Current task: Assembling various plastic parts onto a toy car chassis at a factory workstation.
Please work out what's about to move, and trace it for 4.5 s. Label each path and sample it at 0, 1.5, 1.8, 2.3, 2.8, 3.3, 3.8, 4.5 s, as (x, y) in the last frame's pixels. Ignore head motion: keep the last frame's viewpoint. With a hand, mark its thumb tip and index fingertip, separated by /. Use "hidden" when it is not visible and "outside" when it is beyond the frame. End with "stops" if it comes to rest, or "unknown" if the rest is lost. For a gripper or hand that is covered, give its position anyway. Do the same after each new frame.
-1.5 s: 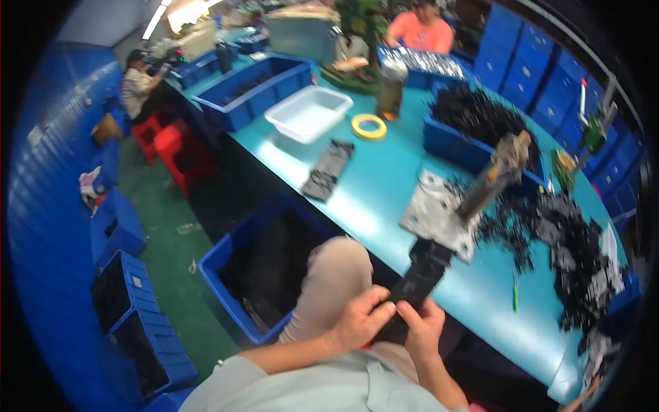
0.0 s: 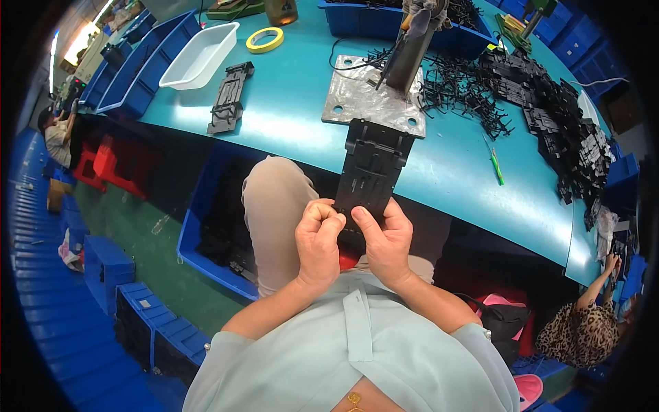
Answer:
black plastic toy car chassis: (367, 185) (376, 186) (389, 177) (385, 176) (390, 162) (392, 138) (398, 115) (397, 107)
left hand: (339, 220)/(337, 227) (348, 206)/(338, 205) (363, 219)/(359, 200) (364, 199)/(371, 186) (349, 155)/(369, 165) (344, 114)/(367, 129) (349, 89)/(365, 105) (348, 79)/(366, 91)
right hand: (358, 210)/(359, 206) (377, 210)/(367, 200) (381, 206)/(372, 198) (397, 198)/(392, 195) (396, 181)/(392, 179) (395, 152)/(390, 153) (394, 129)/(388, 131) (394, 121)/(382, 108)

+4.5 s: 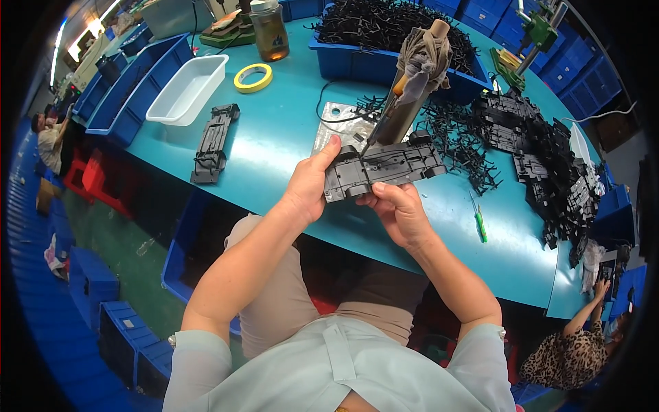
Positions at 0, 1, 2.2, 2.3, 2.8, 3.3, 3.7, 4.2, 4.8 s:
left hand: (334, 136)/(352, 147) (335, 133)/(353, 147) (337, 134)/(353, 143) (338, 134)/(352, 143) (337, 132)/(354, 141) (333, 131)/(349, 143) (333, 126)/(346, 139) (350, 125)/(361, 139) (343, 121)/(356, 135)
right hand: (378, 185)/(368, 168) (377, 182)/(370, 170) (378, 181)/(368, 174) (378, 181)/(368, 173) (378, 180)/(366, 173) (371, 185)/(366, 182) (369, 179)/(366, 181) (376, 178)/(375, 179) (371, 179)/(368, 179)

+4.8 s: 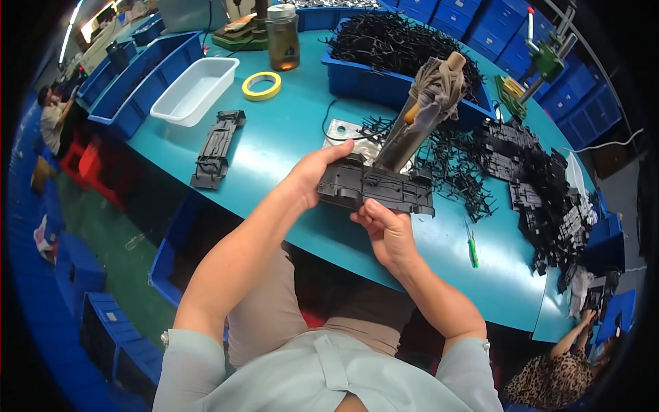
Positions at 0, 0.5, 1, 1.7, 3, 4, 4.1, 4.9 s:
right hand: (372, 201)/(369, 201) (366, 200)/(363, 197) (366, 198)/(363, 194) (366, 197)/(363, 193) (367, 196)/(363, 193) (373, 188)/(367, 186) stops

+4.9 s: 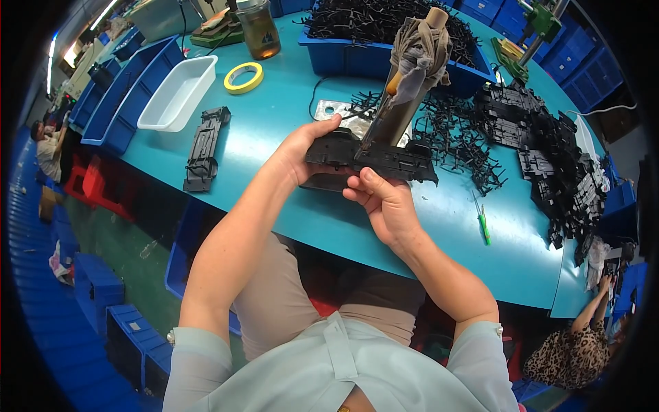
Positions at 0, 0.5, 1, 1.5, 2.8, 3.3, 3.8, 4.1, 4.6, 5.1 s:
black plastic toy car chassis: (372, 158) (372, 157) (371, 157) (371, 156) (369, 182) (373, 234) (339, 310) (327, 315) (346, 320) (334, 323)
left hand: (338, 115)/(348, 132) (340, 114)/(348, 130) (341, 114)/(349, 131) (339, 113)/(349, 131) (327, 149)/(338, 163) (315, 222)/(336, 221) (309, 251)/(326, 251) (304, 265)/(313, 264) (339, 280)/(347, 278) (322, 282)/(326, 281)

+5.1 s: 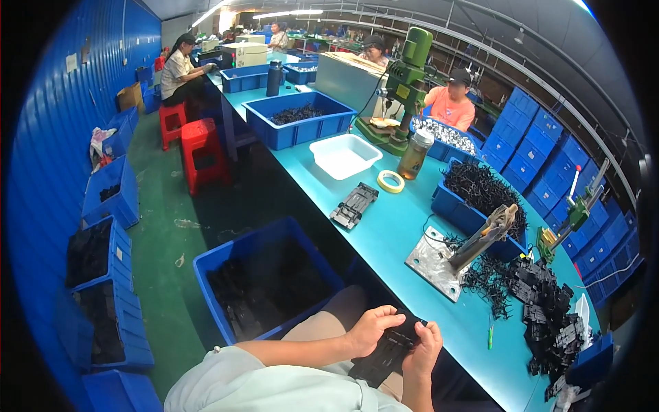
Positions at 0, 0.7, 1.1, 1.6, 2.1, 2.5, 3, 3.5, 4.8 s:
black plastic toy car chassis: (387, 350) (384, 360) (392, 362) (388, 350) (393, 354) (393, 358) (391, 352) (390, 346) (393, 338)
left hand: (401, 316)/(403, 317) (398, 326)/(397, 326) (412, 329)/(412, 335) (402, 317)/(402, 319) (402, 321)/(408, 323) (402, 329)/(404, 329) (391, 323)/(398, 323) (387, 318)/(393, 317) (392, 311)/(397, 313)
right hand: (419, 324)/(425, 333) (417, 334)/(420, 342) (427, 340)/(427, 346) (419, 330)/(421, 336) (421, 338)/(423, 343) (418, 343)/(419, 348) (412, 334)/(413, 342) (407, 330)/(407, 335) (410, 321)/(410, 321)

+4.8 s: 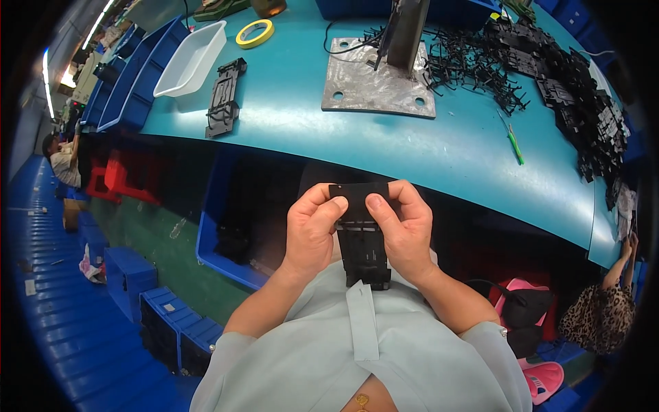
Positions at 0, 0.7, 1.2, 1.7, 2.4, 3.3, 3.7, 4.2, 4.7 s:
black plastic toy car chassis: (362, 236) (372, 206) (385, 190) (376, 158) (367, 141) (361, 139) (358, 135) stops
left hand: (340, 198)/(349, 195) (351, 188)/(358, 169) (351, 143)/(366, 142) (359, 100)/(369, 104) (357, 77)/(374, 88) (357, 72)/(376, 80) (357, 70)/(378, 81) (358, 70)/(378, 81) (352, 70)/(373, 81)
right hand: (372, 200)/(374, 197) (363, 208)/(373, 173) (408, 147)/(386, 144) (410, 115)/(401, 114) (406, 97)/(399, 99) (408, 93)/(400, 96) (406, 92)/(400, 99) (409, 93)/(401, 101) (402, 91)/(394, 97)

